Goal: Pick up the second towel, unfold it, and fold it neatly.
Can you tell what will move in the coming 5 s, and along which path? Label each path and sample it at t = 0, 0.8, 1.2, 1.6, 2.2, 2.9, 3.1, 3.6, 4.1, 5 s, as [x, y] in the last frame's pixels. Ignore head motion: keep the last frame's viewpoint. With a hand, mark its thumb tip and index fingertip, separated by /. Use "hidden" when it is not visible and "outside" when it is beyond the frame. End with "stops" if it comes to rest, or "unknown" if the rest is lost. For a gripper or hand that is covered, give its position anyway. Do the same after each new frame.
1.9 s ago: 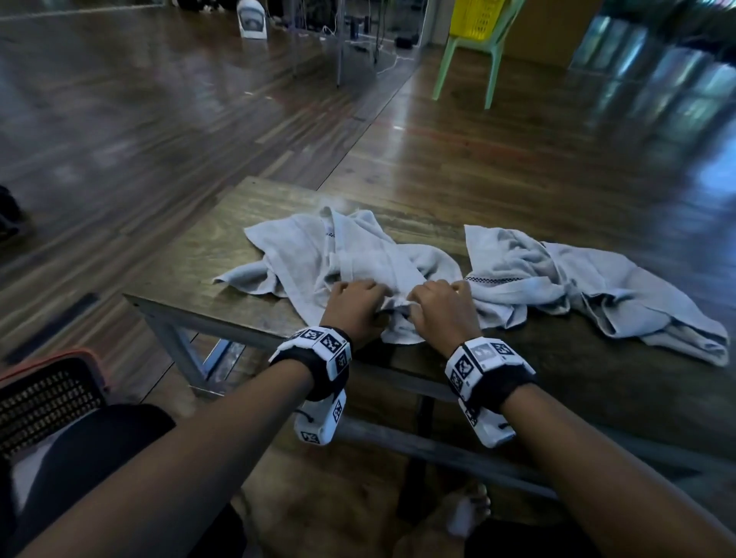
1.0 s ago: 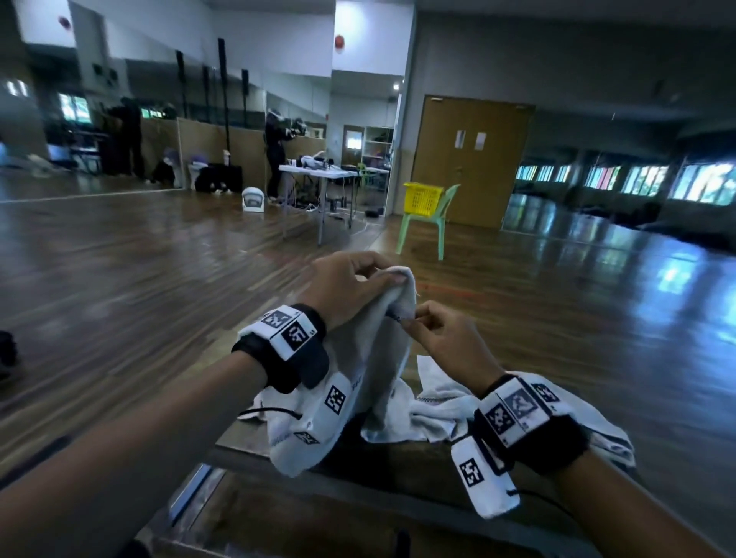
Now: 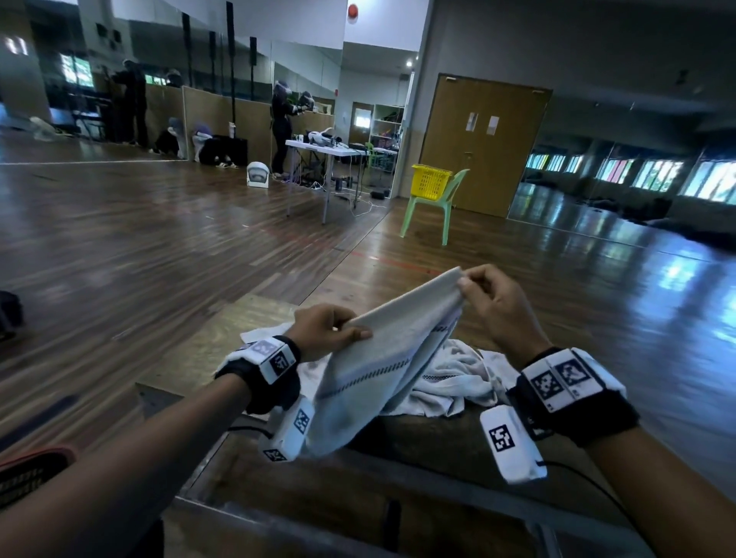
white towel with checkered stripe: [379, 362] [410, 302] [527, 362] [471, 352] [461, 326] [458, 267] [429, 252] [401, 301] [425, 276] [374, 439]
left hand: [376, 333]/[353, 342] [279, 172]/[274, 181] [493, 156]/[469, 170] [553, 133]/[524, 157] [358, 158]/[350, 163] outside outside [316, 75]/[314, 88] [320, 82]/[322, 95] [301, 403]/[296, 407]
right hand: [460, 280]/[456, 282] [577, 202]/[571, 205] [567, 112]/[557, 122] [563, 87]/[563, 96] [674, 43]/[668, 57] outside outside [604, 117]/[592, 112] [627, 111]/[613, 106] [454, 433]/[450, 431]

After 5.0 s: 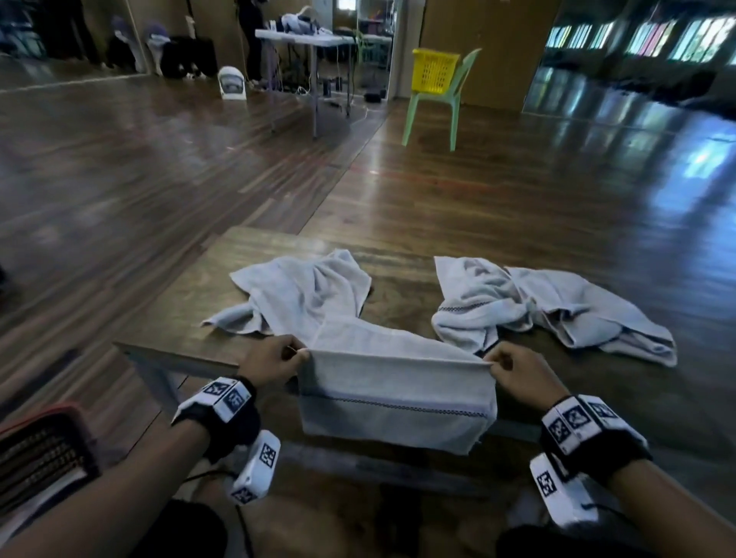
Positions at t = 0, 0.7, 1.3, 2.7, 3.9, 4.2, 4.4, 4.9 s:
white towel with checkered stripe: [397, 385] [393, 385] [400, 385] [387, 374] [383, 372] [383, 372] [385, 377] [395, 418]
left hand: [308, 352]/[303, 357] [326, 329]/[320, 332] [339, 325]/[334, 326] [331, 298]/[325, 299] [316, 299]/[316, 297] [314, 302]/[313, 300] [305, 312]/[301, 310] [271, 351]/[285, 334]
right hand: [488, 371]/[485, 370] [481, 374]/[482, 375] [467, 348]/[465, 342] [459, 372]/[464, 364] [459, 343]/[468, 342] [469, 339]/[476, 339] [483, 341]/[486, 338] [530, 390]/[522, 378]

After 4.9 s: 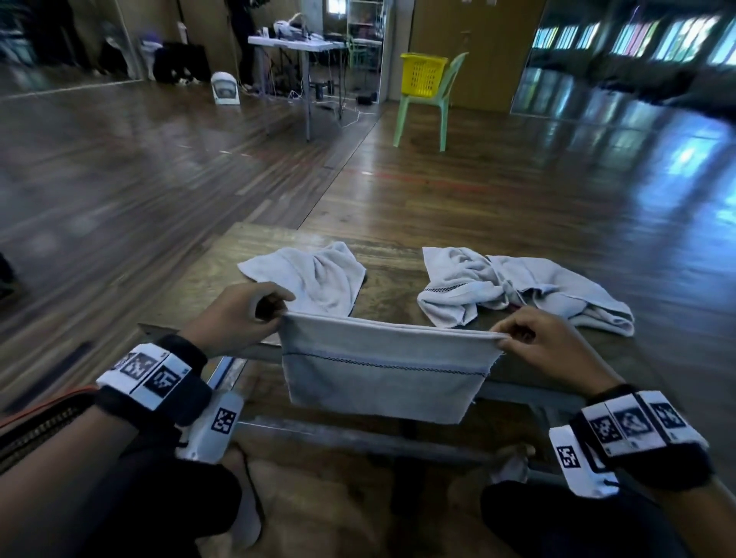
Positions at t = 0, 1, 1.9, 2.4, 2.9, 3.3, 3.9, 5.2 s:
white towel with checkered stripe: [385, 368] [393, 394] [415, 295] [398, 347] stops
left hand: [281, 317]/[291, 302] [288, 321]/[291, 316] [319, 264]/[314, 265] [323, 332]/[323, 330] [330, 302]/[328, 301] [333, 301]/[332, 299] [334, 303]/[330, 301] [321, 316]/[323, 303]
right hand: [496, 342]/[489, 333] [532, 358]/[522, 350] [532, 298]/[533, 291] [479, 353]/[477, 350] [470, 328]/[472, 324] [467, 321]/[470, 318] [463, 322]/[461, 317] [486, 333]/[484, 324]

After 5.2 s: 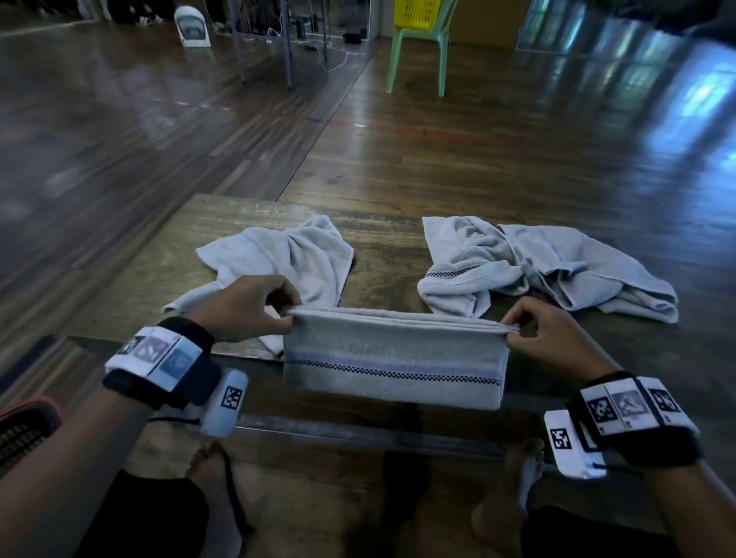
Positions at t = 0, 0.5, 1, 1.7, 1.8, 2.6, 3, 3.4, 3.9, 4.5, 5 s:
white towel with checkered stripe: [396, 358] [407, 299] [400, 338] [401, 331] [401, 324] [397, 324] [399, 327] [401, 330] [390, 331] [395, 327] [392, 322]
left hand: [294, 324]/[296, 307] [285, 262]/[290, 250] [299, 373]/[296, 365] [309, 363]/[309, 349] [309, 358]/[310, 344] [358, 351]/[363, 344] [347, 358]/[348, 358] [316, 362]/[310, 360] [309, 346]/[287, 358] [308, 347]/[290, 346] [334, 318]/[324, 304]
right hand: [507, 337]/[505, 327] [539, 289]/[542, 275] [507, 396]/[504, 386] [498, 384]/[491, 370] [498, 382]/[493, 367] [463, 363]/[456, 357] [481, 378]/[476, 373] [493, 378]/[488, 377] [373, 289]/[368, 289] [330, 287]/[324, 273] [390, 254]/[388, 252]

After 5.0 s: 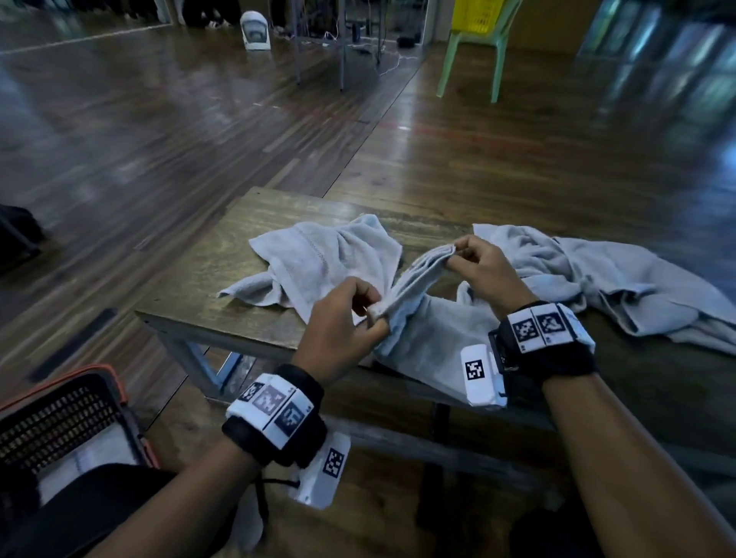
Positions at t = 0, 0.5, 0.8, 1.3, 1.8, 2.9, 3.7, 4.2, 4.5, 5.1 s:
white towel with checkered stripe: [443, 328] [453, 336] [455, 337] [460, 341] [465, 343] [438, 368] [436, 372] [441, 370] stops
left hand: [386, 318]/[378, 304] [471, 382]/[470, 366] [482, 394]/[486, 382] [503, 409]/[501, 400] [476, 304]/[464, 280] [409, 330]/[385, 329] [411, 324]/[410, 317] [415, 320]/[414, 316] stops
right hand: [444, 259]/[443, 257] [496, 292]/[495, 295] [510, 308]/[507, 308] [504, 323]/[506, 322] [506, 306]/[507, 299] [481, 320]/[489, 311] [471, 337]/[476, 330] [477, 332]/[486, 323] [481, 336]/[484, 325] [480, 326]/[485, 318]

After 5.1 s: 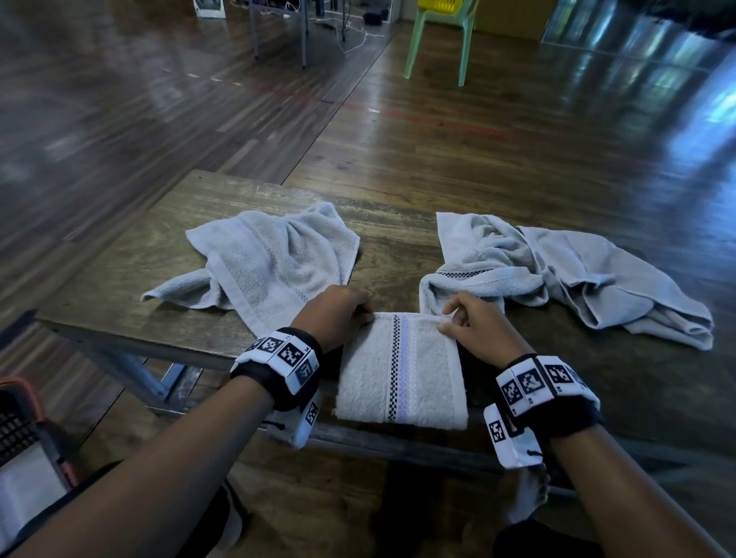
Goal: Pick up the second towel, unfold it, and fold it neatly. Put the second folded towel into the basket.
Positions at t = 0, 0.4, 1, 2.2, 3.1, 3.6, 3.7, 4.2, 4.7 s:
white towel with checkered stripe: [401, 368] [401, 368] [403, 364] [404, 364] [408, 396] outside outside hidden outside
left hand: [371, 315]/[370, 315] [369, 316]/[368, 316] [365, 306]/[364, 305] [360, 332]/[347, 320] [364, 376]/[367, 377] [359, 536]/[372, 523] [355, 545]/[369, 538] unknown
right hand: [440, 324]/[445, 315] [437, 325]/[445, 323] [442, 317]/[439, 319] [450, 346]/[457, 338] [459, 385]/[451, 389] [518, 545]/[495, 531] [548, 544]/[514, 510] unknown

